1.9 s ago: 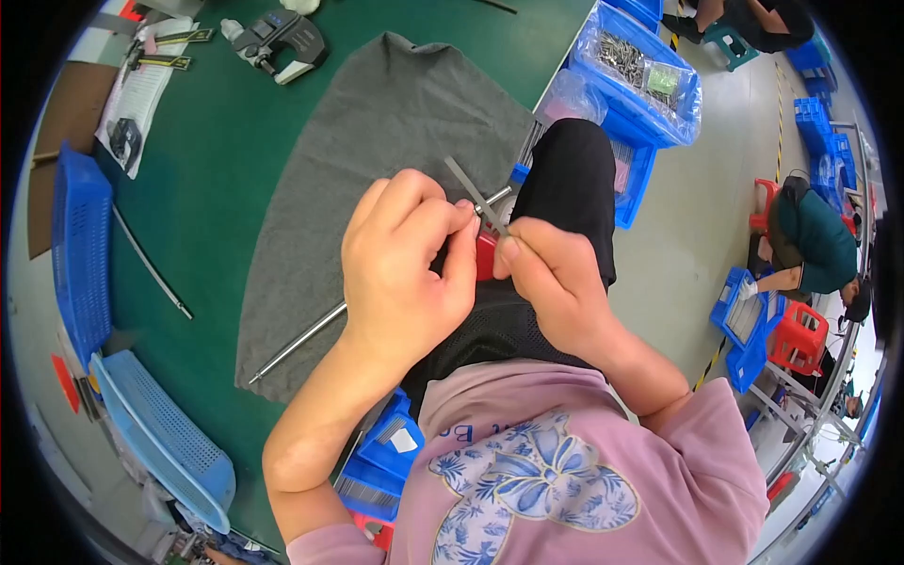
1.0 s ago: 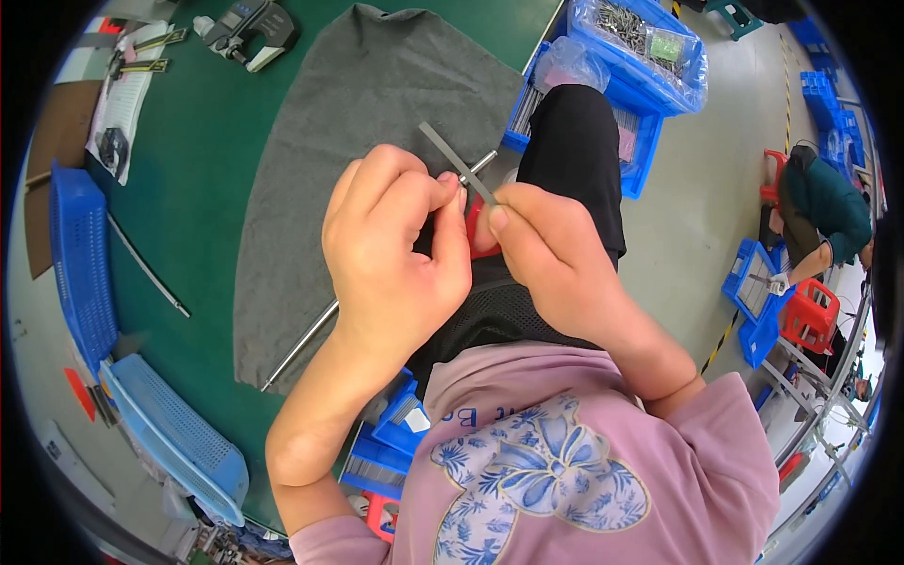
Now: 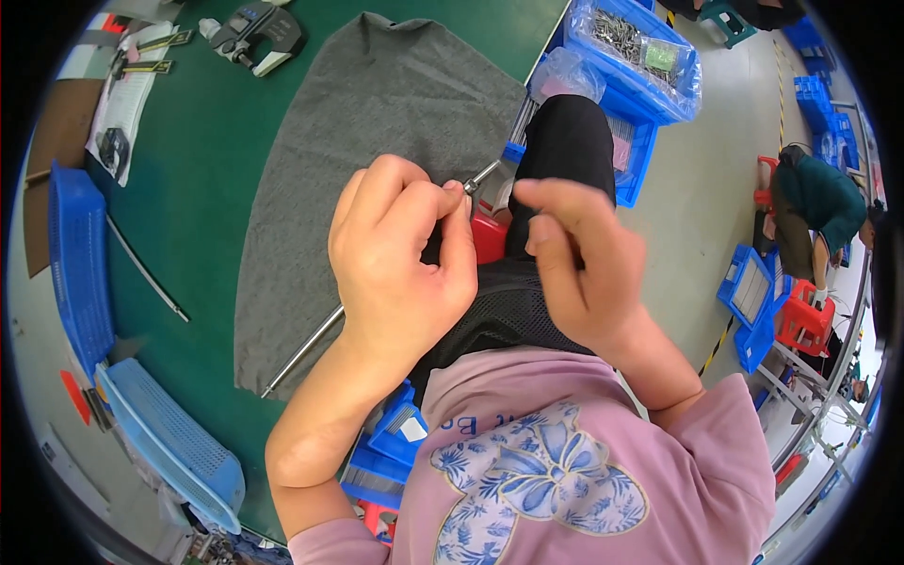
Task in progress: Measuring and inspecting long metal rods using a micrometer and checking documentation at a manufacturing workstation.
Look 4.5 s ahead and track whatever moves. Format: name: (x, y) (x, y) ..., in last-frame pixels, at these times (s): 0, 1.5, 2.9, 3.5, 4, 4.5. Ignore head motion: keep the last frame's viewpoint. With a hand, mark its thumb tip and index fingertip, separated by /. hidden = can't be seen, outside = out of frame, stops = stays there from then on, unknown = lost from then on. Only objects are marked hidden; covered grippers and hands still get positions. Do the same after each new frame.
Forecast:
thin flat metal file: hidden (449, 161) (486, 201) (468, 185) (471, 191) (465, 182)
right hand: (541, 222)/(525, 190) (509, 245)/(479, 201) (536, 274)/(514, 236) (514, 253)/(491, 218) (515, 252)/(496, 217) (534, 244)/(503, 217)

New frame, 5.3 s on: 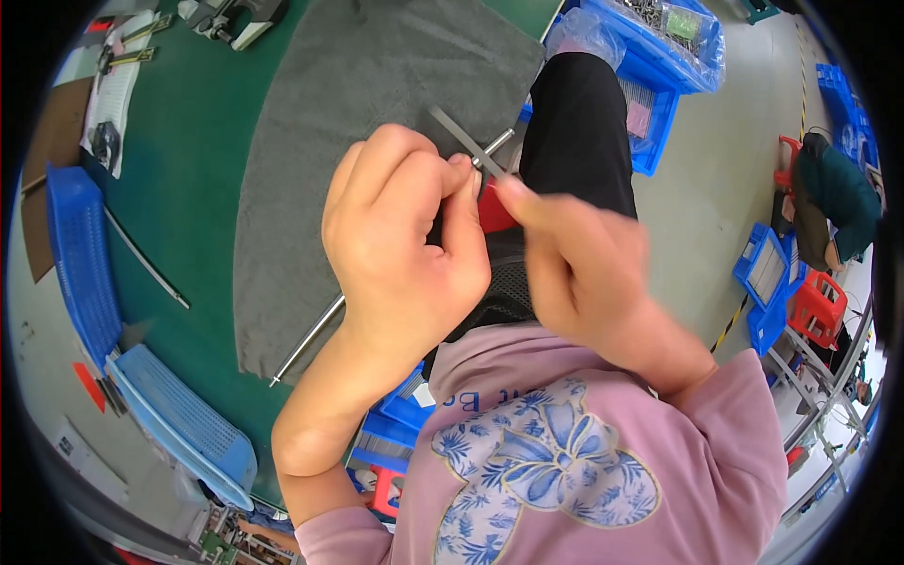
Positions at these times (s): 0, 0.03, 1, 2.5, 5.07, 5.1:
thin flat metal file: (470, 145) (484, 163) (476, 152) (484, 157) (493, 168) (494, 169)
right hand: (530, 231)/(506, 187) (538, 242)/(516, 199) (533, 230)/(509, 189) (559, 235)/(533, 202) (550, 242)/(529, 204) (548, 239)/(526, 202)

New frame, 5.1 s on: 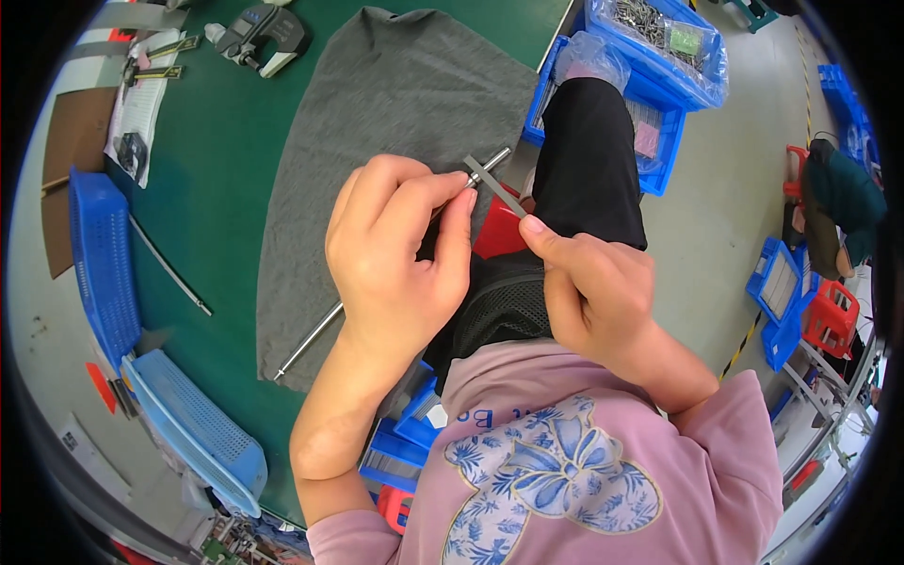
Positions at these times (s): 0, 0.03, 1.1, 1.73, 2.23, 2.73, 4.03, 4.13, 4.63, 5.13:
long steel rod with collar: (388, 257) (389, 258) (399, 261) (399, 261) (399, 260) (389, 265) (324, 243) (326, 241) (252, 309) (111, 340)
thin flat metal file: (499, 189) (499, 190) (445, 136) (449, 142) (440, 136) hidden outside stops
dark grey cloth: (379, 153) (379, 153) (379, 153) (379, 153) (379, 153) (379, 153) (417, 261) (417, 263) (330, 330) (271, 361)
left hand: (454, 197)/(452, 187) (456, 197)/(453, 189) (465, 195)/(457, 205) unknown
right hand: (554, 258)/(531, 222) (552, 255)/(528, 219) (517, 211)/(486, 172) (525, 218)/(499, 189) (523, 219)/(497, 185) (578, 76)/(556, 46) (398, 97)/(408, 91) (396, 93)/(406, 89) (273, 43)/(310, 35) (82, 177)/(171, 228)

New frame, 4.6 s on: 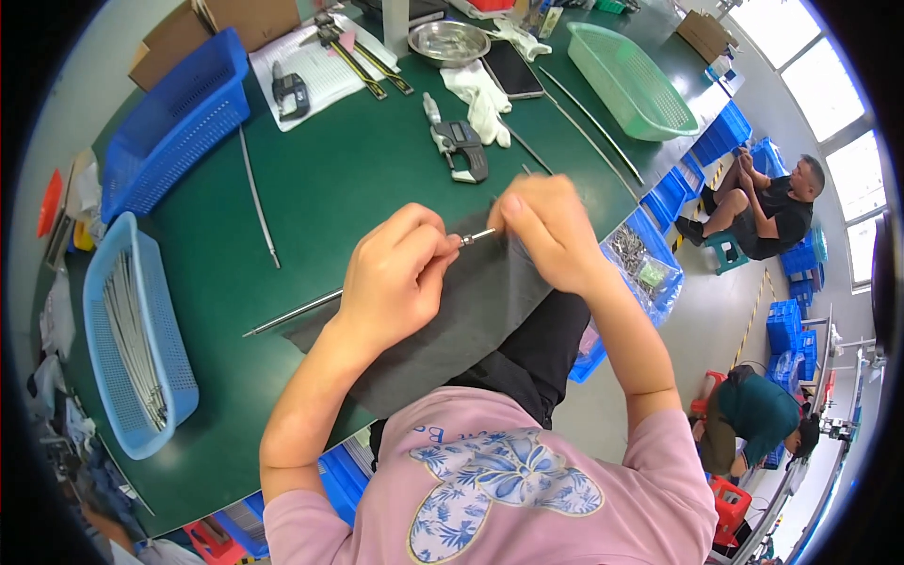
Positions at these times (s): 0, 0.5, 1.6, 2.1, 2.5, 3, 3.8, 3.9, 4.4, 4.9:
long steel rod with collar: (367, 284) (321, 208) (186, 172) (199, 173) (237, 160) (260, 159) (268, 154) (270, 154) (275, 155) (279, 157)
dark grey cloth: (441, 322) (415, 317) stops
digital micrometer: (456, 140) (456, 140) (442, 146) (423, 146) (515, 116) (542, 121) (538, 124) (537, 123) (540, 128) (534, 119)
left hand: (449, 250)/(441, 249) (378, 225)/(386, 196) (200, 160)/(250, 162) (207, 155)/(261, 167) (253, 149)/(303, 171) (279, 149)/(328, 177) (310, 144)/(344, 178) (311, 144)/(344, 179) (318, 146)/(348, 180) (309, 146)/(336, 176)
right hand: (514, 191)/(514, 193) (486, 173)/(473, 226) (467, 154)/(464, 129) (415, 138)/(434, 147) (563, 79)/(464, 79) (642, 49)/(483, 92) (637, 36)/(467, 111) (641, 43)/(471, 109) (642, 44)/(465, 108) (613, 40)/(444, 111)

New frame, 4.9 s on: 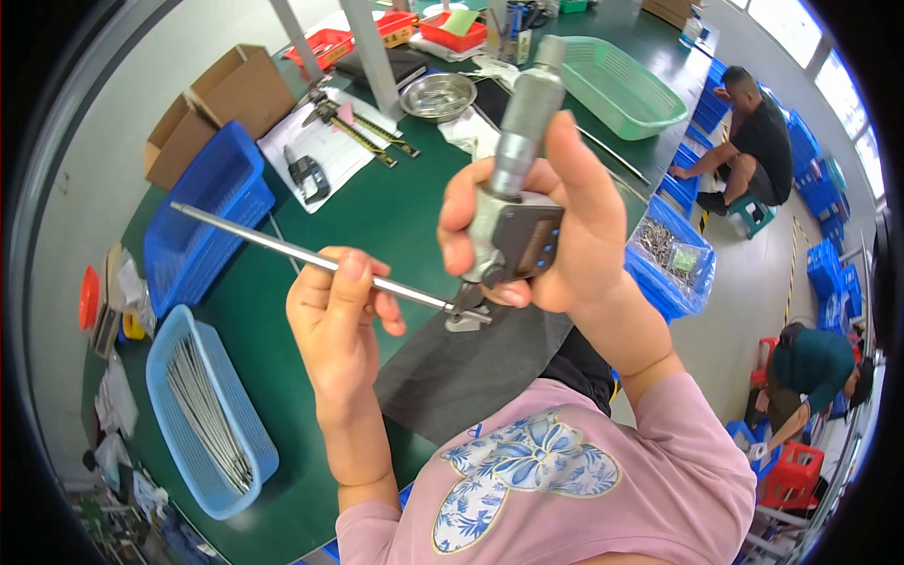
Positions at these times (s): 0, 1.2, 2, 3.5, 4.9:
long steel rod with collar: (328, 264) (337, 267) (340, 267) (318, 254) (570, 288)
digital micrometer: (514, 219) (510, 225) (515, 227) (466, 204) (469, 203)
left hand: (351, 252)/(378, 269) (347, 253)/(378, 270) (352, 253)/(382, 274) (419, 265)/(434, 274) (543, 301)/(561, 275)
right hand: (570, 104)/(449, 214) (567, 118)/(446, 215) (566, 125)/(452, 210) (476, 231)/(472, 225) (715, 257)/(700, 284)

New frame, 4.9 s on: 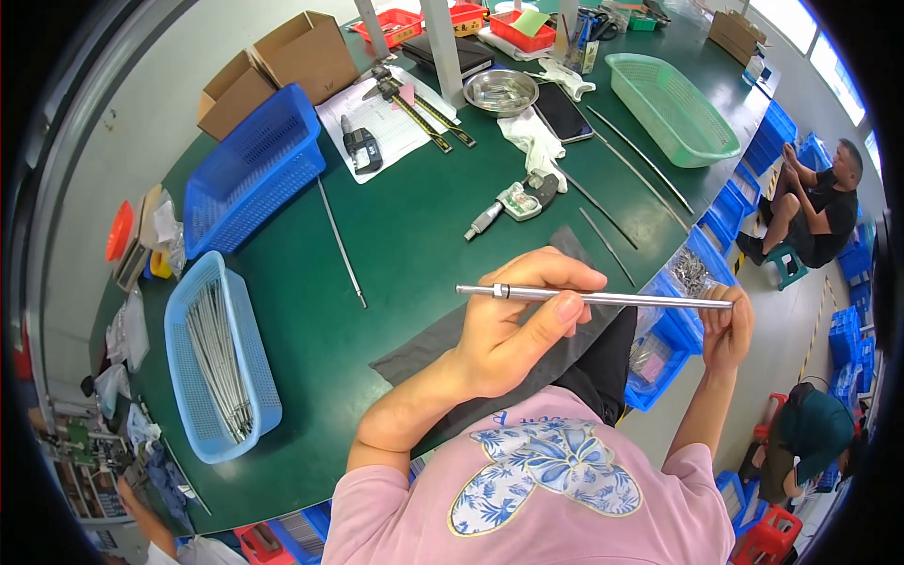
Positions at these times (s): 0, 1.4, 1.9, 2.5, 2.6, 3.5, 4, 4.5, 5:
long steel rod with collar: (600, 298) (594, 300) (588, 271) (576, 286) (575, 285) (568, 282) (551, 281) (579, 307) (616, 305)
left hand: (575, 302)/(596, 281) (572, 291)/(585, 280) (424, 195)/(472, 219) (406, 180)/(449, 201) (406, 179)/(449, 200) (398, 178)/(439, 191) (379, 197)/(428, 181) (480, 151)/(512, 166) (488, 146)/(527, 170)
right hand: (743, 297)/(725, 321) (744, 289)/(724, 333) (718, 325)/(691, 346) (675, 355)/(669, 357) (674, 355)/(667, 357) (664, 351)/(662, 350) (652, 343)/(657, 338) (601, 365)/(586, 378) (608, 399)/(587, 399)

